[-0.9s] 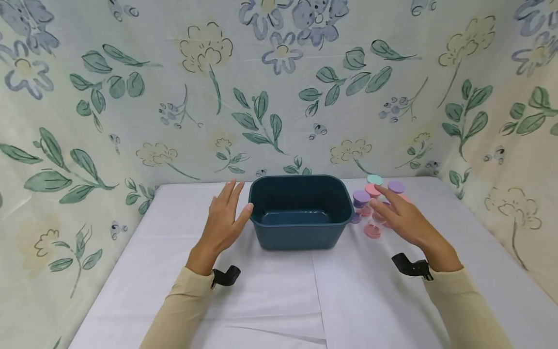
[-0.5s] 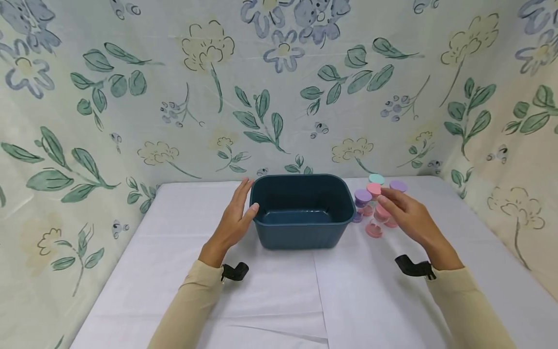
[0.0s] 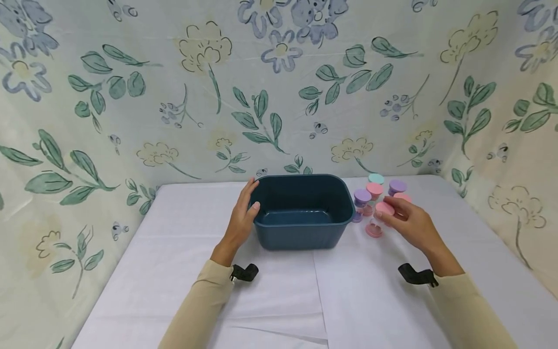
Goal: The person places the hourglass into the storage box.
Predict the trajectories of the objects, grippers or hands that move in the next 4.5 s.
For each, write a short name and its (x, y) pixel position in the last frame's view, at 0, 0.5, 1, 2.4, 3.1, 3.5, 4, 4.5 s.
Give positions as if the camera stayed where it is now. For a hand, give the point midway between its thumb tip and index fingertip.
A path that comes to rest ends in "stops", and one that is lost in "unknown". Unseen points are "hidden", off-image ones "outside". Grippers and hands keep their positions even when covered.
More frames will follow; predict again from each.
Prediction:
pink hourglass: (379, 220) (379, 219) (378, 220) (390, 206) (382, 190) (368, 184) (343, 183) (319, 186)
right hand: (388, 206) (387, 208) (386, 209) (398, 192) (392, 175) (378, 170) (351, 167) (325, 171)

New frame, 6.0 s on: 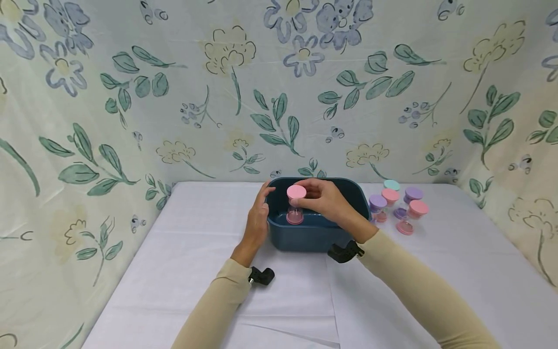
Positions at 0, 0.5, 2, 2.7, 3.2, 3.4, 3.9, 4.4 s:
pink hourglass: (296, 205) (290, 209) (290, 216) stops
right hand: (297, 195) (292, 202) (292, 216) (293, 219) (291, 220) (292, 221) (292, 220) (294, 215)

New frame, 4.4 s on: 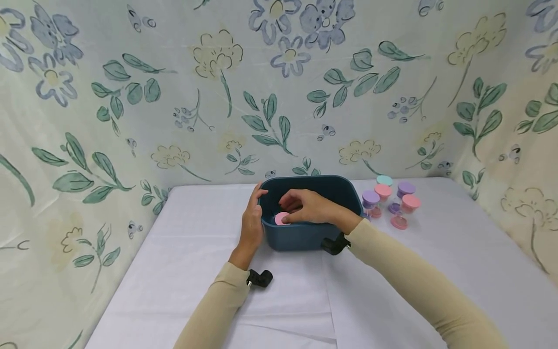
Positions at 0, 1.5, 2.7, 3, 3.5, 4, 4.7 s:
right hand: (286, 213) (343, 199) (386, 187) (398, 185) (416, 186) (422, 191) (416, 200)

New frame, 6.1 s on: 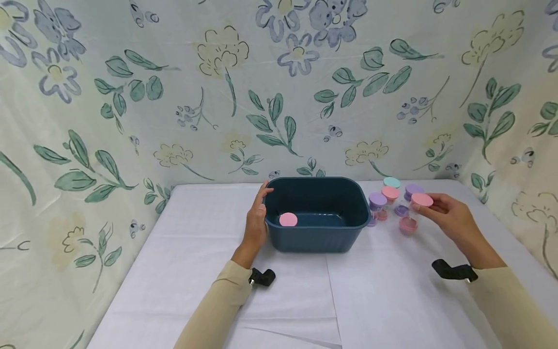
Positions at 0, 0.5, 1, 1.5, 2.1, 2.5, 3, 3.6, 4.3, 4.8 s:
pink hourglass: (415, 212) (413, 204) (408, 197) (404, 192) (397, 187) (388, 186) (369, 187) (351, 193) (335, 200) (329, 204)
right hand: (426, 202) (424, 194) (417, 187) (414, 180) (406, 174) (397, 173) (376, 174) (355, 181) (337, 189) (331, 194)

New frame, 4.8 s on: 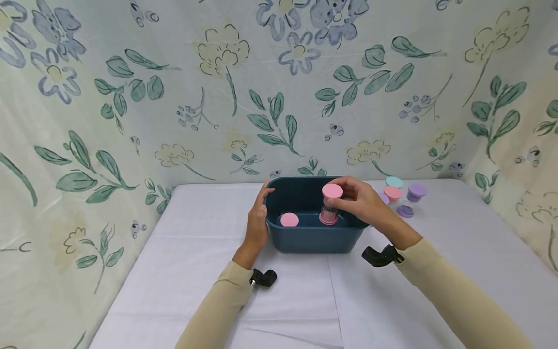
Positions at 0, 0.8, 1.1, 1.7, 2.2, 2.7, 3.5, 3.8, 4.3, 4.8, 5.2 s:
pink hourglass: (330, 205) (318, 208) (318, 211) (318, 214) (318, 216) (318, 218) stops
right hand: (333, 194) (320, 201) (319, 206) (320, 212) (319, 216) (321, 219) (320, 221) (319, 221) (317, 220) (317, 216) (317, 211)

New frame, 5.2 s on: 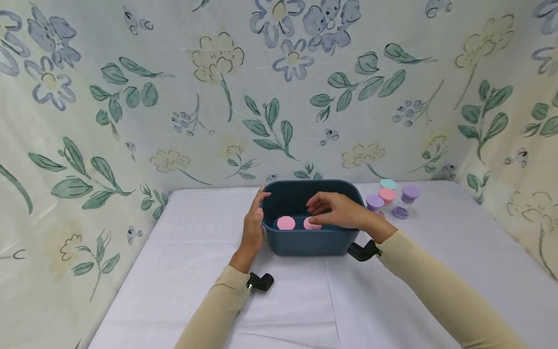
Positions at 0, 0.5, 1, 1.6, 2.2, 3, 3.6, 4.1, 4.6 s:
right hand: (313, 214) (316, 210) (326, 205) (344, 196) (370, 190) (394, 190) (402, 189) (399, 192) (398, 193)

